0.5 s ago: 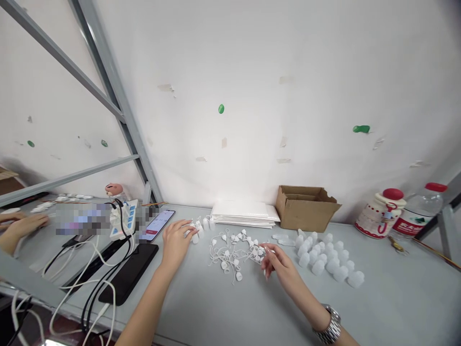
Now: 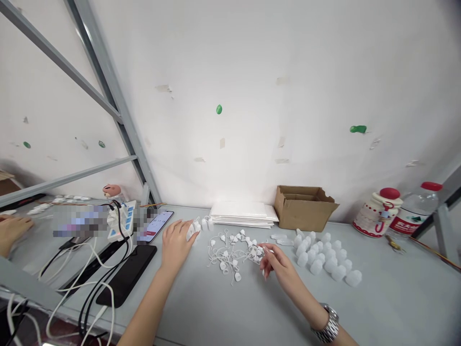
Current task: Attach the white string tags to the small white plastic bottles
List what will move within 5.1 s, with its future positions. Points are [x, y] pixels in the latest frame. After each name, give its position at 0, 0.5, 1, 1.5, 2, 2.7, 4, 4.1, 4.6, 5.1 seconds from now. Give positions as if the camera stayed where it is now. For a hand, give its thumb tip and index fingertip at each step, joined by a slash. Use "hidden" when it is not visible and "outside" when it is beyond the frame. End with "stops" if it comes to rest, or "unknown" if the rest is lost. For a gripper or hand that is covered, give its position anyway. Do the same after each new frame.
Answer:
small white bottle with string tag: [200, 233] [200, 233] hidden hidden hidden [196, 244] [193, 239] stops
small white bottle with string tag: [204, 225] [204, 225] [204, 225] [204, 225] [209, 229] [214, 235] [218, 237] [219, 237] [215, 229] [211, 226]
left hand: [196, 231]/[195, 223] [244, 239]/[246, 232] [210, 235]/[209, 234] [206, 237]/[207, 234] [205, 243]/[207, 245] [187, 253]/[193, 248] [210, 239]/[216, 234] [211, 239]/[218, 234] [211, 239]/[217, 238] [209, 229]/[208, 219]
right hand: [265, 246]/[259, 248] [265, 247]/[261, 248] [263, 250]/[257, 251] [261, 251]/[256, 251] [260, 253]/[256, 253] [258, 256]/[255, 255] stops

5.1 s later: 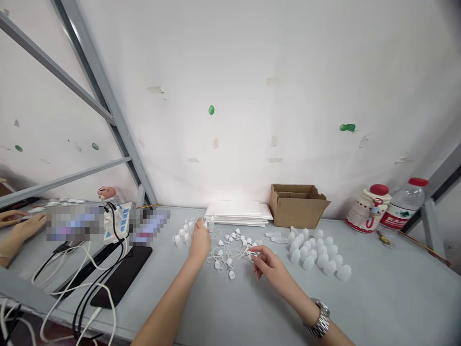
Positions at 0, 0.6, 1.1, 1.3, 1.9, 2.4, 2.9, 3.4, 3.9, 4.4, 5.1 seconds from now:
small white plastic bottle: hidden hidden [318, 262] [315, 265] [289, 245] [262, 242] [258, 245] [249, 251] stops
white string tag with cap: hidden hidden hidden hidden [245, 253] [240, 243] [240, 242] [244, 245] [244, 245] [246, 243] [247, 241]
left hand: [205, 229]/[203, 218] [236, 233]/[238, 228] [235, 236]/[231, 237] [235, 238]/[231, 239] [247, 256]/[245, 253] [242, 243]/[238, 245] [242, 243]/[240, 241] [244, 242]/[245, 241] [245, 241]/[247, 243] [246, 243]/[248, 242] [245, 242]/[252, 240]
right hand: [252, 254]/[248, 252] [269, 243]/[265, 241] [307, 257]/[316, 256] [307, 261]/[314, 262] [280, 244]/[289, 250] [260, 241]/[256, 242] [256, 246]/[254, 247] [248, 256]/[249, 258] [247, 257]/[247, 257] [251, 254]/[250, 251] [251, 255]/[251, 253]

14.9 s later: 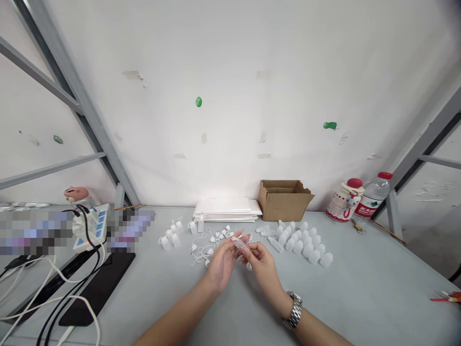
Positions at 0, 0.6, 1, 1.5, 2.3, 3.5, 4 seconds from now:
left hand: [235, 240]/[243, 230] [235, 240]/[243, 232] [233, 241]/[242, 232] [234, 240]/[242, 230] [221, 229]/[225, 225] [230, 234]/[232, 235] [231, 236]/[232, 236]
right hand: [243, 247]/[244, 252] [242, 247]/[244, 254] [244, 248]/[244, 256] [246, 245]/[242, 250] [249, 244]/[252, 242] [243, 250]/[244, 247] [242, 255]/[243, 249]

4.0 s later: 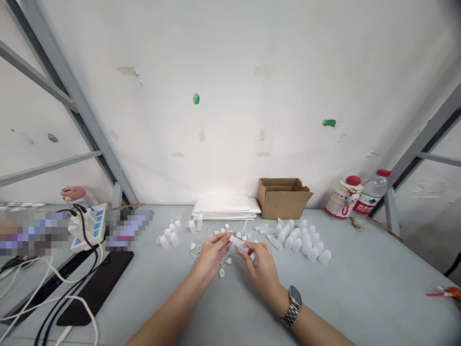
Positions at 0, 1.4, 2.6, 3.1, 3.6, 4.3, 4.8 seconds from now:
white string tag with cap: [232, 238] [234, 240] [237, 237] [241, 231] [236, 238] stops
right hand: [241, 253]/[242, 247] [243, 242]/[241, 254] [242, 245]/[240, 248] [250, 240]/[243, 251] [244, 243]/[240, 256] stops

